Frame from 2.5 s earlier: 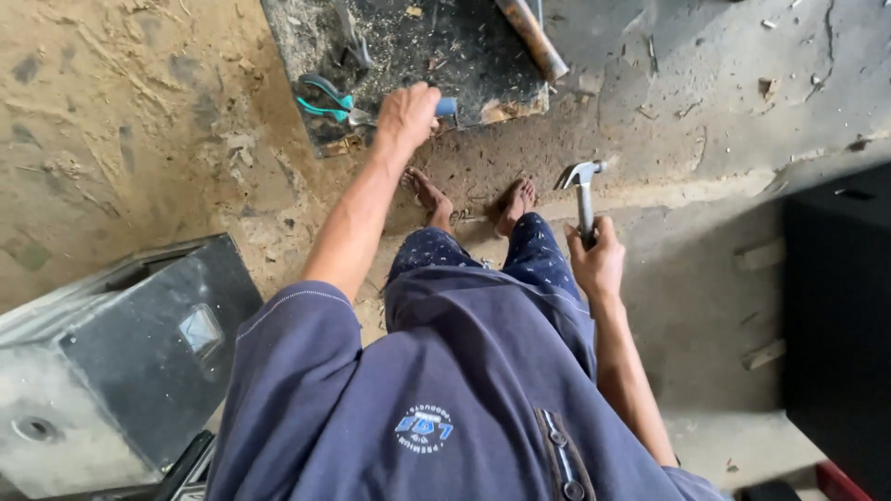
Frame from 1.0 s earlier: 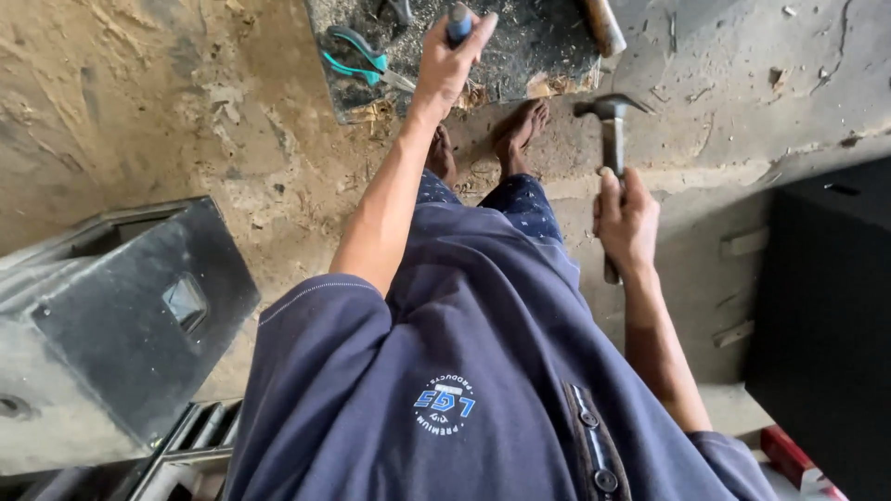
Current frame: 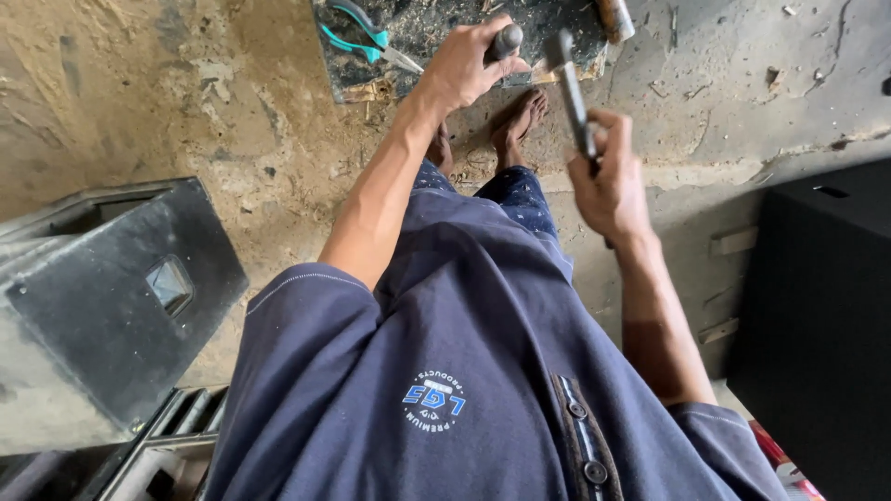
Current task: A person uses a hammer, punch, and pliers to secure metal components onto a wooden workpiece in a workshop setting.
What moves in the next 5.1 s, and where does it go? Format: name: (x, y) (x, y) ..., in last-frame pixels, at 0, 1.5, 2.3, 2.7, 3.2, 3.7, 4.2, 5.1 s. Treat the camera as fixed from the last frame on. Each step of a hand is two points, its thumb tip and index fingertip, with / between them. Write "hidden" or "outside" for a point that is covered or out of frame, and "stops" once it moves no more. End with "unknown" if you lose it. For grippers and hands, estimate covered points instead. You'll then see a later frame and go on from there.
blue-handled chisel: (501, 45) (499, 27) outside outside (470, 62) (540, 13) (526, 133) (510, 137)
small claw hammer: (576, 111) (551, 51) (601, 150) (639, 165) (610, 149) (617, 157) (607, 198) (558, 257)
left hand: (522, 67)/(506, 53) (521, 54)/(498, 41) (539, 9)/(526, 22) (540, 11)/outside (484, 50)/(473, 67) (558, 48)/(546, 54) (543, 138)/(537, 135) (531, 143)/(521, 137)
right hand: (574, 148)/(585, 132) (553, 94)/(570, 74) (589, 166)/(596, 190) (635, 173)/(621, 185) (602, 164)/(606, 179) (609, 169)/(605, 185) (600, 205)/(585, 211) (546, 259)/(530, 249)

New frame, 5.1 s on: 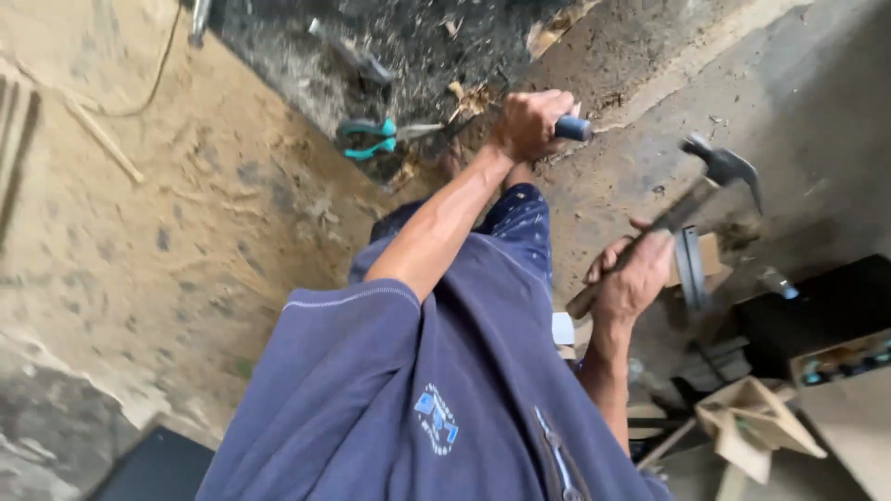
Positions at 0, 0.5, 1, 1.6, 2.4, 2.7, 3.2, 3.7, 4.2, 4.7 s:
blue-handled chisel: (550, 125) (545, 134) (541, 135) (534, 122) (537, 122) (539, 96) (535, 132) (513, 148) (529, 137) (526, 132)
small claw hammer: (672, 218) (590, 210) (618, 249) (633, 246) (587, 210) (580, 186) (602, 223) (585, 245) (606, 256) (577, 243)
left hand: (576, 116)/(562, 118) (571, 124)/(558, 131) (556, 139)/(548, 133) (554, 129)/(547, 118) (560, 122)/(552, 117) (560, 105)/(552, 98) (561, 132)/(548, 130) (539, 165)/(543, 158) (559, 135)/(540, 140) (556, 135)/(542, 139)
right hand: (657, 231)/(633, 226) (582, 229)/(571, 227) (580, 237)/(567, 232) (610, 241)/(591, 233) (588, 221)/(564, 223) (579, 202)/(556, 203) (599, 223)/(573, 219) (588, 251)/(564, 247) (605, 259)/(582, 258) (577, 250)/(556, 252)

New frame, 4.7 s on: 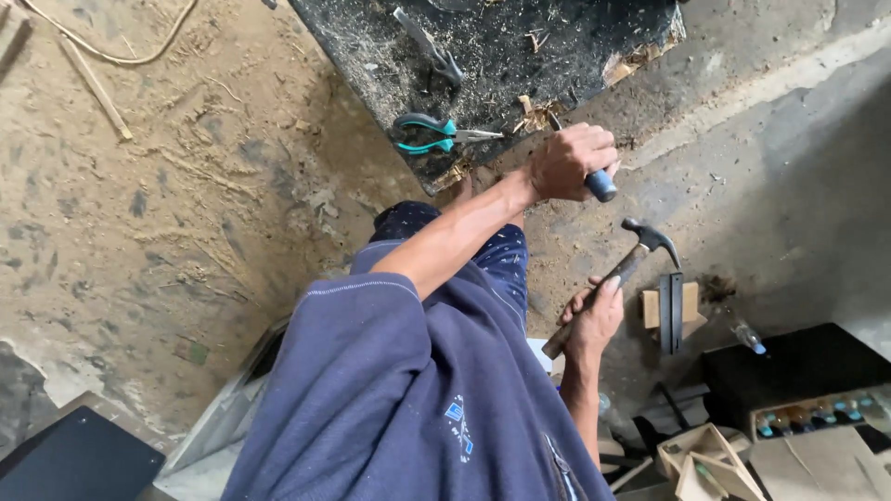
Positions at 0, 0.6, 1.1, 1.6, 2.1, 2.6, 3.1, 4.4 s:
blue-handled chisel: (585, 161) (580, 165) (580, 164) (583, 163) (566, 205) (507, 121) (468, 68) (489, 49)
small claw hammer: (617, 276) (618, 271) (643, 278) (624, 256) (728, 308) outside (766, 132) (585, 21)
left hand: (614, 169)/(599, 171) (605, 161)/(590, 165) (609, 161)/(596, 165) (607, 157)/(597, 160) (579, 209)/(591, 180) (528, 123)/(520, 119) (483, 85)/(471, 52) (516, 109)/(509, 66)
right hand: (617, 282)/(593, 282) (618, 281)/(593, 279) (605, 277)/(602, 268) (618, 264)/(598, 260) (729, 309)/(695, 306) outside (766, 158)/(749, 173) outside

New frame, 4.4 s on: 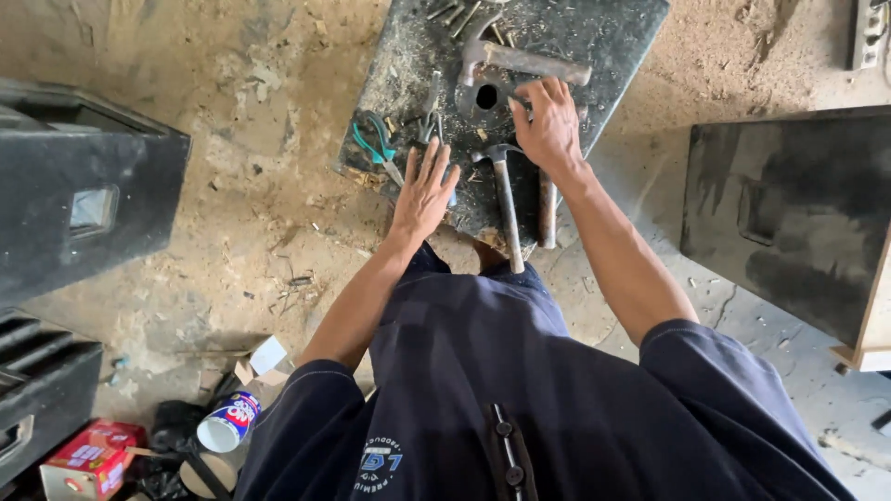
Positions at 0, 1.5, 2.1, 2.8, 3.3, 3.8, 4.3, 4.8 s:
silver locking pliers: hidden (428, 154) (449, 327) (434, 256) (418, 237) (409, 214) (410, 199) (411, 194)
left hand: (436, 190)/(457, 167) (423, 198)/(442, 147) (455, 337)/(477, 318) (411, 256)/(430, 239) (416, 261)/(410, 278) (431, 220)/(414, 247) (433, 207)/(410, 223) (420, 215)/(418, 230)
right hand: (516, 102)/(522, 93) (403, 208)/(437, 169) (436, 364)/(477, 302) (438, 299)/(436, 296) (406, 265)/(405, 273) (406, 258)/(395, 254) (411, 255)/(390, 246) (415, 248)/(392, 239)

